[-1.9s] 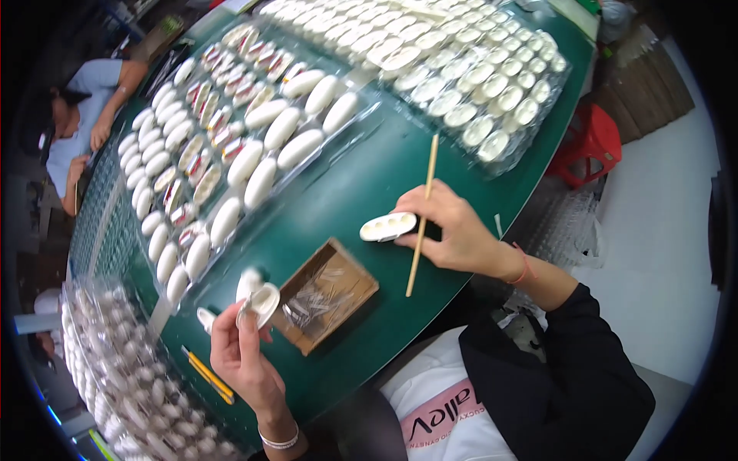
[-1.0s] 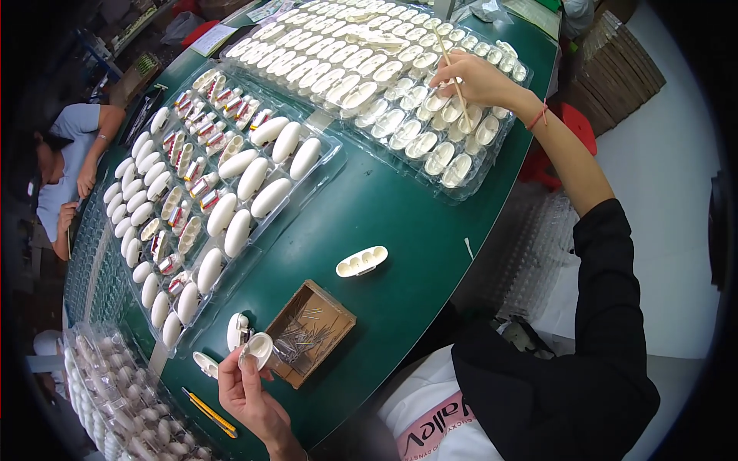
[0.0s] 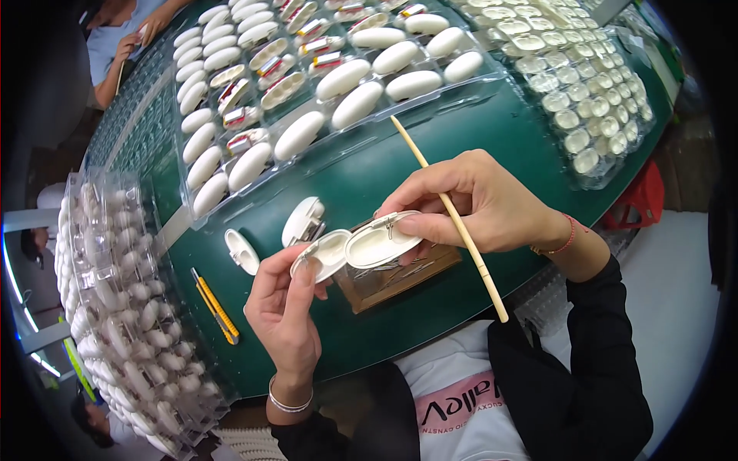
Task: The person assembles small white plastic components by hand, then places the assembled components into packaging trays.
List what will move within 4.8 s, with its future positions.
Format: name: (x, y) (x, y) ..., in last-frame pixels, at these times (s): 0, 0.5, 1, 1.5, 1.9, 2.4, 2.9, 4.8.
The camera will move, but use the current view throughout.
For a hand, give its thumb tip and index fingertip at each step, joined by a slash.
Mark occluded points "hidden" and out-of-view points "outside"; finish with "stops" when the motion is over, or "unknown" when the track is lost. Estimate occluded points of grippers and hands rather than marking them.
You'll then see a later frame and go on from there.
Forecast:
wooden stick: (454, 216) (444, 231) (442, 234) (442, 236) (445, 239) (445, 248) stops
white oval case lid: (322, 256) (322, 252) (337, 256) (341, 256) (340, 255) (346, 259) (348, 264) (353, 267)
white oval case lid: (384, 240) (386, 258) (391, 260) (391, 261) (392, 257) (394, 272) stops
left hand: (303, 269)/(304, 248) (297, 262)/(297, 244) (312, 267)/(308, 249) (313, 267)/(312, 248) (315, 268)/(311, 245) (321, 272)/(318, 254) (320, 276)/(320, 257) (328, 282)/(324, 263)
right hand: (405, 228)/(389, 224) (407, 249)/(397, 239) (415, 249)/(395, 241) (411, 250)/(397, 238) (414, 250)/(394, 237) (416, 263)/(394, 251) (417, 264)/(396, 254) (419, 264)/(399, 256)

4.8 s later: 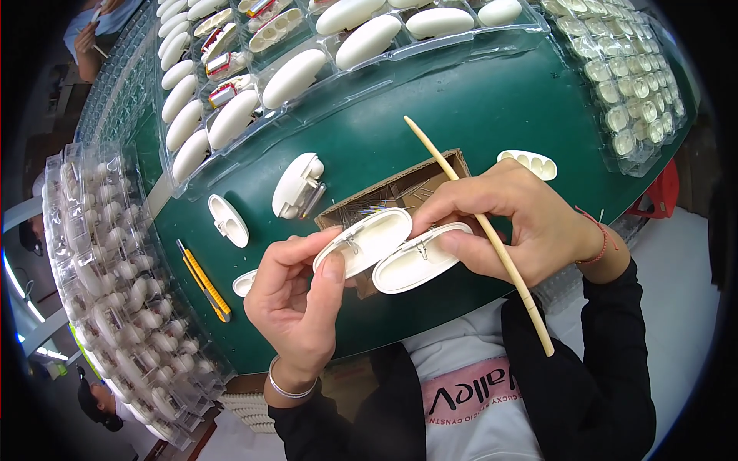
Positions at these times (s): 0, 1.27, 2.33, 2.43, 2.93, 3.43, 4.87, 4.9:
wooden stick: (489, 230) (484, 229) (487, 233) (488, 232) (505, 218) (502, 203) (264, 178) (265, 175)
white oval case lid: (363, 242) (344, 235) (357, 238) (358, 236) (350, 243) (346, 237) (131, 276) (142, 268)
white oval case lid: (422, 258) (418, 258) (418, 256) (419, 254) (424, 220) (426, 204) (236, 196) (237, 192)
left hand: (332, 261)/(326, 236) (310, 253)/(307, 223) (323, 257)/(319, 226) (323, 258)/(318, 227) (316, 259)/(317, 230) (301, 255)/(303, 226) (129, 329)/(122, 281) (133, 320)/(128, 276)
right hand: (450, 245)/(425, 232) (452, 244)/(420, 235) (451, 247)/(413, 228) (452, 245)/(414, 227) (460, 216)/(418, 199) (460, 199)/(417, 179) (257, 185)/(277, 176) (254, 186)/(276, 175)

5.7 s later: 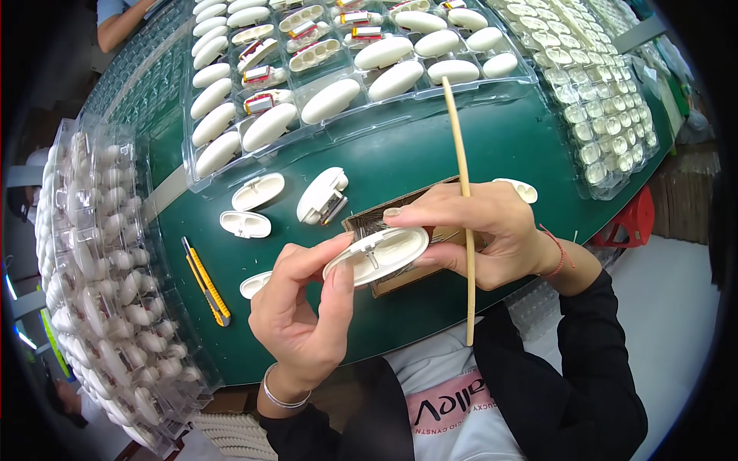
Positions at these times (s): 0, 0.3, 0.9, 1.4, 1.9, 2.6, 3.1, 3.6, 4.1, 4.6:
wooden stick: (467, 210) (466, 216) (465, 229) (459, 230) (454, 234) (481, 250) (450, 238) (468, 245) (446, 279) (463, 234)
white oval case lid: (377, 255) (382, 256) (402, 264) (403, 251) (400, 252) (402, 252) (391, 261) (398, 253) (378, 265) (393, 262)
left hand: (345, 267)/(338, 239) (349, 263)/(345, 238) (364, 272)/(368, 256) (385, 269)/(380, 242) (383, 264)/(374, 243) (386, 259)/(392, 256) (387, 265)/(385, 250) (387, 265)/(383, 244) (372, 260)/(373, 242) (394, 264)/(380, 226)
right hand: (416, 262)/(392, 219) (421, 266)/(401, 224) (426, 288)/(403, 233) (420, 250)/(402, 227) (417, 259)/(402, 230) (425, 233)/(393, 241) (415, 254)/(405, 238) (421, 245)/(400, 237) (410, 299)/(404, 281) (412, 244)/(405, 239)

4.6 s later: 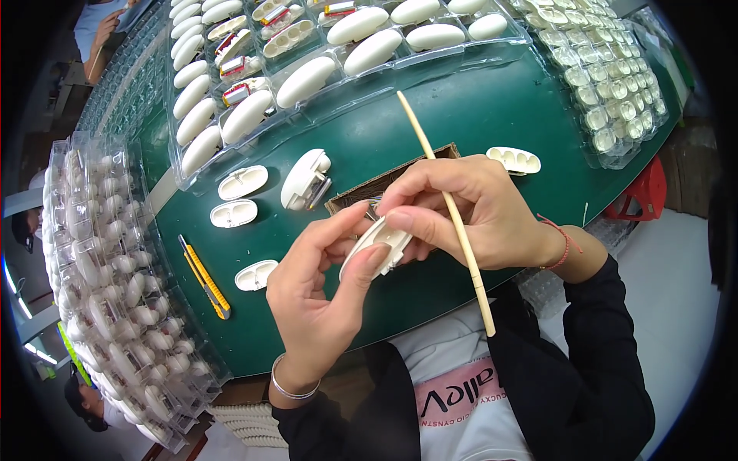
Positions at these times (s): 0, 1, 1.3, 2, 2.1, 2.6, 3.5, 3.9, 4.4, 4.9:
wooden stick: (453, 211) (459, 230) (465, 227) (470, 225) (468, 229) (497, 200) (537, 179) (500, 167) (473, 181) (472, 192)
white case insert with battery: (513, 160) (513, 160) (513, 160) (513, 160) (513, 160) (513, 160) (386, 209) (356, 217) (365, 234) (370, 245)
white oval case lid: (377, 245) (378, 234) (380, 232) (427, 220) (421, 223) (420, 180) (469, 154) (423, 147) (410, 183) (414, 207)
left hand: (379, 247)/(361, 207) (359, 245)/(364, 229) (355, 248)/(360, 221) (388, 247)/(386, 213) (397, 252)/(411, 235) (390, 223)/(377, 212) (408, 225)/(386, 174) (372, 248)/(336, 187) (369, 268)/(339, 191) (381, 284)/(351, 198)
right hand: (395, 225)/(389, 219) (402, 222)/(372, 219) (406, 217)/(373, 214) (410, 219)/(380, 219) (410, 217)/(379, 213) (431, 254)/(394, 159) (489, 191)/(437, 146) (440, 173)/(396, 153) (420, 231)/(403, 159) (426, 252)/(405, 184)

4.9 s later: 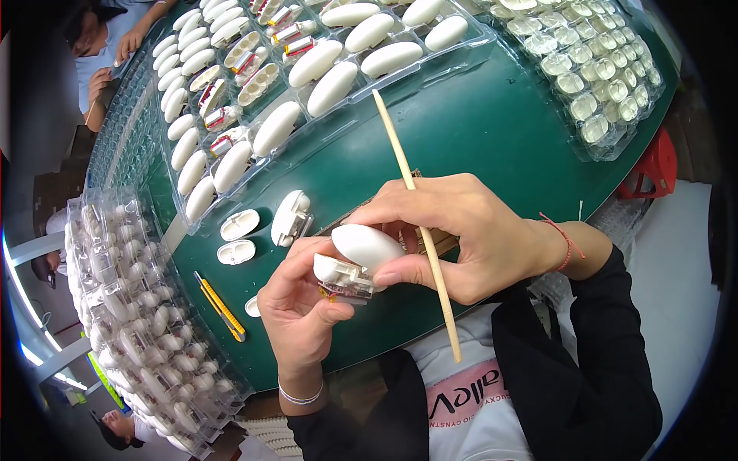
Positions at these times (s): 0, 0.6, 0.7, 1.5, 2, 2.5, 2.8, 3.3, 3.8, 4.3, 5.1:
wooden stick: (423, 225) (424, 247) (428, 255) (427, 242) (430, 231) (428, 227) (432, 227) (435, 226) (435, 233) (371, 272) (305, 251)
white case insert with battery: (344, 278) (358, 290) (359, 293) (349, 277) (365, 296) (367, 294) (372, 301) (373, 300) (393, 267) (355, 281) (389, 347)
white oval case lid: (368, 247) (362, 263) (364, 266) (346, 253) (367, 271) (370, 269) (375, 278) (377, 276) (390, 244) (348, 252) (258, 275)
left hand: (345, 315)/(322, 239) (374, 325)/(325, 242) (380, 329)/(325, 243) (386, 291)/(320, 245) (393, 300)/(337, 255) (406, 303)/(342, 258) (407, 308)/(343, 270) (408, 300)/(341, 269) (407, 288)/(342, 238) (361, 310)/(316, 251) (388, 385)/(364, 356)
right hand: (384, 285)/(355, 228) (391, 295)/(348, 256) (393, 299)/(348, 257) (388, 289)/(354, 240) (390, 304)/(368, 250) (393, 310)/(364, 251) (395, 320)/(365, 254) (399, 319)/(371, 254) (394, 273)/(362, 232) (337, 292)/(299, 258) (278, 272)/(268, 256)

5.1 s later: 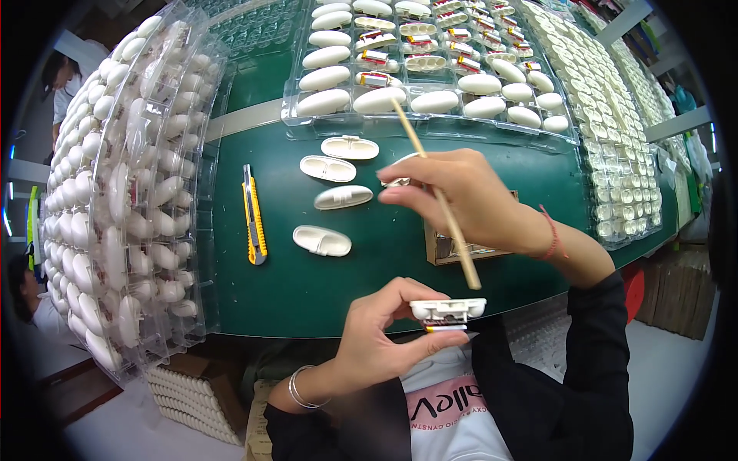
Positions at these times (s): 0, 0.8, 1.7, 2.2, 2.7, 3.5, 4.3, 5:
wooden stick: (439, 194) (574, 242) (619, 156) (571, 198) (541, 197) (555, 204) (546, 210) (543, 212)
white case insert with battery: (447, 312) (526, 244) (503, 235) (508, 238) (484, 219) (476, 208) (485, 217) (483, 222)
white oval case lid: hidden hidden hidden (513, 178) (495, 179) (516, 198) stops
left hand: (456, 339)/(444, 305) (522, 281)/(514, 228) (508, 260)/(501, 217) (514, 274)/(512, 210) (493, 247)/(482, 190) (488, 235)/(471, 184) (488, 240)/(467, 186) (482, 249)/(471, 193)
right hand: (397, 199)/(392, 181) (544, 267)/(554, 246) (609, 139)/(611, 138) (526, 208)/(533, 176) (499, 205)/(509, 159) (533, 186)/(491, 179) (521, 215)/(504, 169) (516, 215)/(502, 173)

